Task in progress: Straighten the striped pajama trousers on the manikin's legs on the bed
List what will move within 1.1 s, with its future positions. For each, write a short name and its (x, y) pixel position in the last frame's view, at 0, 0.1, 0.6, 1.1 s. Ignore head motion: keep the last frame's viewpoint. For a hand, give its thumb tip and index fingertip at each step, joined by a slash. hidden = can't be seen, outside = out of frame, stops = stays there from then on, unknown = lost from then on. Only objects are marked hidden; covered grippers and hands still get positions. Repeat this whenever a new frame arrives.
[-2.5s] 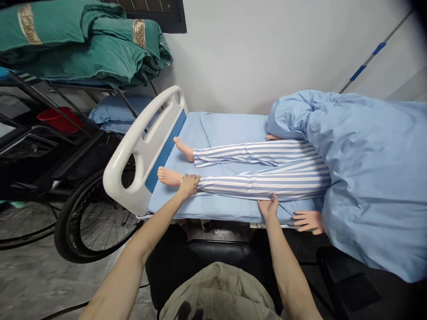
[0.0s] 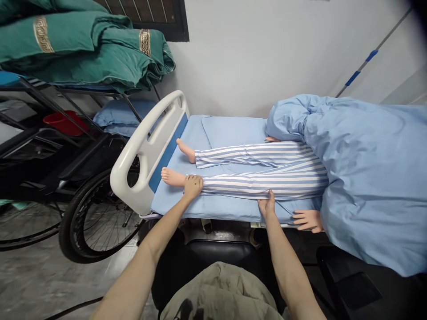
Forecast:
right hand: (268, 190)/(264, 187) (268, 190)/(264, 187) (268, 191)/(265, 187) (272, 198)/(272, 199)

